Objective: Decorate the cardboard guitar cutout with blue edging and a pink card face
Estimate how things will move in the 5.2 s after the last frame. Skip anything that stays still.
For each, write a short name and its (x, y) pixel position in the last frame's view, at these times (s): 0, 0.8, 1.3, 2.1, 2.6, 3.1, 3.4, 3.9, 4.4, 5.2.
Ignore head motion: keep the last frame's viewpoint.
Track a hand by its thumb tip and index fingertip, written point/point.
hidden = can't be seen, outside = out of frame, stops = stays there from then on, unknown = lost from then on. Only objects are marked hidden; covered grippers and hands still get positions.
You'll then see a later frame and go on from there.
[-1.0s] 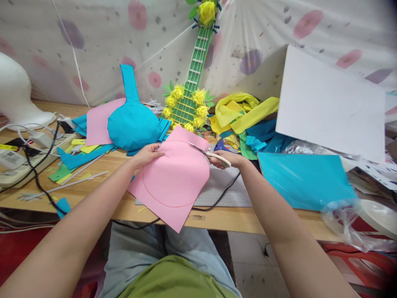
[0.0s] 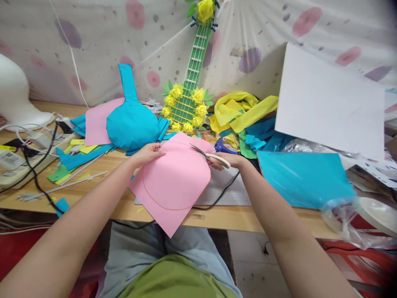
pink card sheet with drawn circle: (176, 178) (177, 179) (177, 178) (179, 180) (179, 181) (180, 181) (181, 182) (181, 183) (180, 181) (177, 150)
white-handled scissors: (210, 156) (207, 155) (206, 154) (204, 152) (206, 153) (206, 153) (203, 152) (203, 152) (204, 149) (210, 142)
left hand: (170, 154)/(169, 151) (172, 156)/(171, 154) (170, 155)/(171, 154) (175, 156)/(176, 153) (175, 156)/(175, 154) (173, 157)/(174, 155) (176, 159)/(178, 156) (176, 159)/(177, 156) (176, 156)/(175, 153) (148, 139)/(148, 137)

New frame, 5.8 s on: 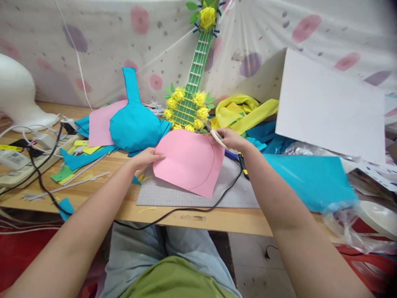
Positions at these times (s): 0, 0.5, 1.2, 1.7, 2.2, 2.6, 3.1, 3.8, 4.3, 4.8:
pink card sheet with drawn circle: (186, 159) (163, 132) (170, 136) (171, 137) (171, 137) (170, 138) (169, 139) (168, 136) (174, 133) (174, 134)
white-handled scissors: (214, 134) (206, 153) (199, 157) (200, 157) (200, 157) (199, 157) (199, 157) (202, 153) (202, 143) (203, 145)
left hand: (167, 160)/(166, 158) (156, 150)/(151, 145) (164, 152)/(161, 148) (165, 153)/(162, 149) (165, 153)/(162, 149) (165, 153)/(161, 149) (164, 153)/(161, 149) (161, 150)/(158, 145) (167, 145)/(163, 142) (166, 146)/(163, 143)
right hand: (210, 143)/(216, 140) (198, 151)/(197, 157) (195, 150)/(192, 162) (196, 149)/(192, 161) (196, 150)/(192, 162) (195, 152)/(193, 162) (194, 154)/(193, 162) (200, 149)/(198, 160) (200, 139)/(197, 150) (201, 141)/(199, 152)

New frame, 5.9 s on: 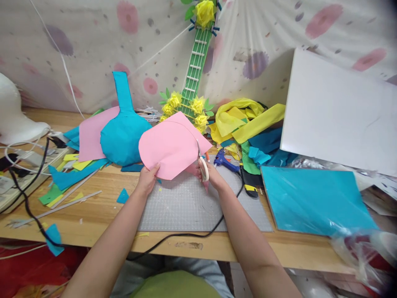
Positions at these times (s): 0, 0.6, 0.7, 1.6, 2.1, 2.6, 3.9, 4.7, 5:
pink card sheet with drawn circle: (170, 149) (169, 150) (169, 149) (172, 153) (172, 154) (174, 158) (175, 160) (176, 164) (177, 166)
white-handled scissors: (202, 162) (203, 162) (203, 162) (207, 162) (208, 162) stops
right hand: (198, 159)/(197, 168) (198, 161)/(201, 167) (198, 162)/(201, 168) (204, 162)/(202, 170) (205, 163)/(206, 171) (207, 164)/(206, 173) (208, 166)/(212, 172) (208, 167)/(208, 175) (208, 166)/(209, 174)

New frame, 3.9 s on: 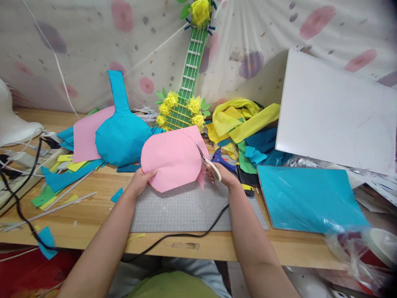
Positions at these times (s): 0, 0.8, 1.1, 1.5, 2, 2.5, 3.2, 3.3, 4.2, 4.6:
pink card sheet with drawn circle: (172, 161) (172, 164) (173, 166) (173, 166) (171, 168) (170, 169) (173, 172) (173, 172) (170, 173) (174, 175)

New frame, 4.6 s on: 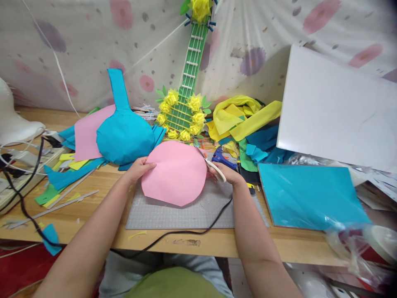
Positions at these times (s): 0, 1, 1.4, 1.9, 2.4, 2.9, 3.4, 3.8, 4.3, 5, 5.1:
pink card sheet with drawn circle: (174, 173) (166, 172) (162, 173) (164, 174) (163, 174) (163, 174) (164, 176) (167, 175) (167, 177) (170, 178) (170, 178)
left hand: (158, 166)/(158, 163) (153, 161)/(153, 158) (148, 160)/(149, 158) (152, 160)/(153, 158) (152, 159)/(152, 158) (153, 159)/(152, 158) (155, 160)/(153, 159) (157, 161)/(156, 160) (157, 162)/(156, 161) (162, 163)/(160, 162) (162, 163)/(160, 162)
right hand: (208, 169)/(210, 172) (208, 173)/(214, 175) (207, 174)/(210, 175) (203, 174)/(207, 176) stops

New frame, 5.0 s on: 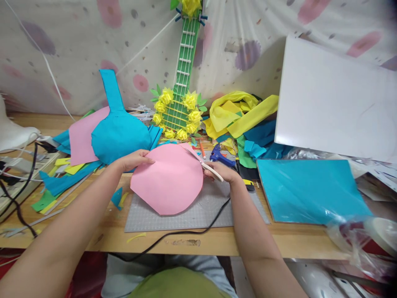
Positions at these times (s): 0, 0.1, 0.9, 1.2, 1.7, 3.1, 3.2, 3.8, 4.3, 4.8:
pink card sheet with drawn circle: (167, 179) (168, 179) (169, 181) (169, 181) (170, 180) (160, 183) (161, 182) (155, 163) (154, 148) (172, 153)
white-handled scissors: (204, 166) (204, 166) (204, 165) (204, 165) (205, 165) (204, 160) (204, 160) (195, 162) (187, 161) (197, 156)
left hand: (158, 164)/(156, 163) (158, 164)/(156, 163) (159, 164)/(159, 164) (160, 165)/(159, 164) (160, 164)/(160, 163) (148, 170)/(147, 169) (147, 170)/(145, 169) (137, 175)/(137, 164) (145, 170)/(141, 158) (132, 152)/(130, 150)

